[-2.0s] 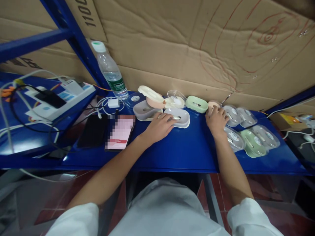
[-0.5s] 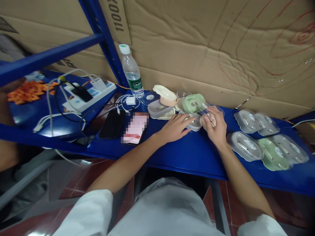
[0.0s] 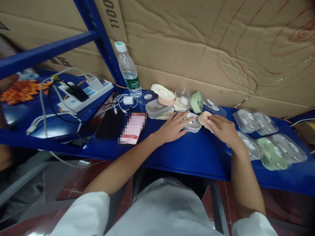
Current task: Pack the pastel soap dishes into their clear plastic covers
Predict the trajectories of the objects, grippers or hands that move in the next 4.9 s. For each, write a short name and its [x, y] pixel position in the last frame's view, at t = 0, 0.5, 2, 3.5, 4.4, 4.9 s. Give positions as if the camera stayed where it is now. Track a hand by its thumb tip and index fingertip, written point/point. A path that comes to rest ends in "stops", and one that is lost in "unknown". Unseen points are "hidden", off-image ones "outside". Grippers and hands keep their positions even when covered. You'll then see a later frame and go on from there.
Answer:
peach soap dish: [207, 120] [204, 112] [216, 101] stops
gray soap dish: [249, 146] [249, 146] [249, 146] [183, 102] [200, 108] [201, 112]
left hand: [187, 129]/[194, 120] [194, 130]/[195, 108] [178, 105]/[176, 89] [190, 109]/[176, 94] [188, 124]/[192, 118] [187, 124]/[195, 123]
right hand: [206, 123]/[207, 119] [200, 123]/[201, 115] [225, 109]/[224, 103] [194, 107]/[186, 103] [200, 117]/[200, 111] [215, 105]/[212, 101]

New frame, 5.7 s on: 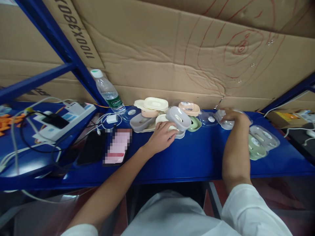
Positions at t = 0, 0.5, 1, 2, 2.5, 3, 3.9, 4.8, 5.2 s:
gray soap dish: [179, 118] [179, 118] [178, 119] [169, 164] stops
gray soap dish: [224, 119] [221, 115] [205, 114] [153, 110] [155, 109] [168, 99] [175, 103] stops
cream soap dish base: hidden hidden hidden hidden hidden [147, 108] [121, 109] [133, 102] [130, 108]
green soap dish: [256, 147] [256, 147] [256, 147] [256, 147] [256, 147] [256, 147] [256, 147] [256, 147] [240, 147]
clear plastic cover: [257, 144] [257, 144] [257, 144] [257, 144] [257, 144] [257, 144] [257, 144] [257, 144] [242, 145]
left hand: [174, 134]/[178, 134] [174, 134]/[177, 134] [175, 135]/[179, 132] [159, 114]/[146, 105] [161, 116]/[147, 102] [154, 112]/[137, 100] [124, 113]/[107, 104] [137, 120]/[134, 102] [148, 145]/[148, 128]

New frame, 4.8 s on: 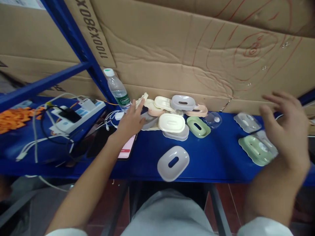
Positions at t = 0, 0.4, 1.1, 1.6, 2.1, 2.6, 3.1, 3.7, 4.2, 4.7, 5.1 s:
gray soap dish: [173, 163] [173, 163] [173, 149] [151, 97] [145, 100] [141, 102] stops
cream soap dish base: [141, 101] [132, 117] stops
green soap dish: [256, 149] [246, 152] [211, 148] [211, 150] [205, 151] [205, 151] [202, 154] [176, 104] [177, 99] stops
cream soap dish base: hidden hidden hidden hidden hidden hidden hidden [191, 161] [154, 104] [162, 96] [161, 97]
gray soap dish: [266, 141] [266, 141] [266, 141] [266, 141] [266, 141] [266, 141] [266, 141] [266, 141] [266, 141] [267, 139] [231, 152]
clear plastic cover: [271, 142] [271, 142] [271, 142] [271, 142] [271, 142] [271, 142] [271, 142] [271, 142] [271, 142] [267, 138] [232, 151]
clear plastic cover: [258, 147] [248, 149] [216, 141] [216, 145] [184, 107] [179, 102] hidden hidden hidden hidden hidden
left hand: [144, 118]/[142, 100] [154, 142]/[155, 126] [164, 163]/[174, 156] [144, 99]/[148, 94] [143, 107]/[141, 97] [146, 150]/[150, 140] [180, 170]/[185, 160] [185, 176]/[189, 170] [149, 118]/[152, 114] [153, 109]/[156, 98] [183, 170]/[190, 157]
right hand: [254, 112]/[255, 100] [240, 161]/[253, 150] [219, 154]/[222, 143] [219, 157]/[220, 146] [177, 119]/[175, 109] [171, 118]/[170, 104] [207, 170]/[203, 155] [182, 118]/[179, 107] [207, 148]/[205, 138] [259, 139]/[271, 133] [228, 159]/[233, 149]

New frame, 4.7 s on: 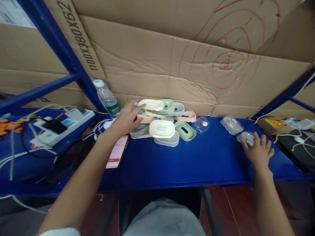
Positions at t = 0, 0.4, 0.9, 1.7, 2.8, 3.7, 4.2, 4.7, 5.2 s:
gray soap dish: [249, 140] [218, 154] [191, 157] [178, 146] [126, 121] [128, 121] [123, 122] [122, 122] [143, 154]
cream soap dish base: hidden hidden hidden [190, 169] [141, 103] [129, 105] stops
gray soap dish: [232, 125] [232, 125] [232, 125] [232, 125] [232, 125] [225, 126] stops
clear plastic cover: [249, 138] [219, 153] [196, 148] [193, 132] stops
left hand: [142, 118]/[144, 107] [172, 176]/[179, 161] [184, 177]/[189, 162] [175, 158]/[177, 153] [126, 148]/[126, 136] [127, 130]/[127, 127] [121, 130]/[122, 123] [126, 130]/[128, 124] [137, 165]/[144, 158]
right hand: [242, 140]/[252, 134] [216, 161]/[220, 151] [197, 150]/[196, 141] [194, 177]/[192, 162] [148, 111]/[147, 101] [224, 129]/[230, 124] [223, 130]/[230, 125] [222, 128]/[229, 125] [220, 128]/[228, 124]

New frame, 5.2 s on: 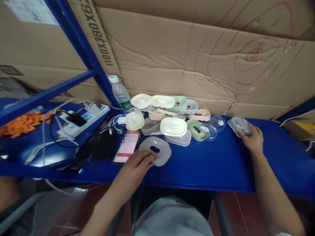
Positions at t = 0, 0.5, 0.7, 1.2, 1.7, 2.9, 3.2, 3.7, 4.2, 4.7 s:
gray soap dish: [155, 151] [159, 146] [160, 145] [158, 145] [157, 146] [160, 145] [160, 145] [158, 145] [176, 161] [168, 163]
gray soap dish: [240, 127] [230, 119] [213, 114] [177, 97] [173, 97] [177, 98] stops
cream soap dish base: hidden hidden hidden [232, 127] [232, 127] [209, 162] [185, 172] [158, 176] [163, 177] hidden
left hand: [149, 162]/[155, 155] [158, 160]/[163, 151] [160, 160]/[164, 153] [159, 160]/[163, 149] [159, 161]/[163, 150] [190, 181]/[197, 174] [187, 187]/[192, 172] [156, 191]/[163, 183] [158, 192]/[156, 167] [159, 178]/[164, 168]
right hand: [237, 129]/[247, 124] [230, 126]/[239, 117] [213, 124]/[220, 109] [177, 99]/[180, 86] [162, 103]/[163, 89] [202, 177]/[198, 161] [202, 172]/[199, 160] [164, 165]/[158, 154] [191, 176]/[183, 170] [181, 180]/[173, 172]

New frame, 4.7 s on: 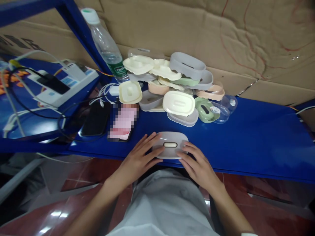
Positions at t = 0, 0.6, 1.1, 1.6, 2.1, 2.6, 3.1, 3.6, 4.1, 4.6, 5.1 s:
green soap dish: [207, 110] [207, 110] [207, 110] [207, 110] [207, 110] [207, 110] [207, 110] [207, 110] [206, 110] [202, 122] [203, 124]
gray soap dish: [185, 118] [185, 118] [185, 118] [185, 118] [185, 118] [185, 118] [185, 118] [179, 127] [171, 145] [172, 146] [162, 131]
gray soap dish: [170, 145] [169, 144] [171, 147] [169, 148] [170, 147] [176, 149] [237, 134] stops
clear plastic cover: [218, 112] [217, 112] [193, 139] [170, 146] [171, 145] [177, 147] [238, 132] stops
left hand: [160, 158]/[165, 149] [160, 156]/[164, 148] [161, 160]/[160, 138] [161, 160]/[160, 136] [163, 162]/[162, 138] [162, 159]/[161, 136] [161, 154]/[164, 142] [160, 153]/[162, 139] [162, 157]/[162, 148] [162, 159]/[166, 147] [154, 144]/[157, 135]
right hand: [183, 162]/[176, 154] [202, 122]/[204, 106] [199, 152]/[201, 134] [178, 162]/[173, 146] [179, 161]/[175, 145] [185, 162]/[183, 146] [213, 144]/[213, 130] [187, 145]/[181, 137] [200, 131]/[202, 117] [202, 140]/[201, 129] [181, 164]/[178, 156]

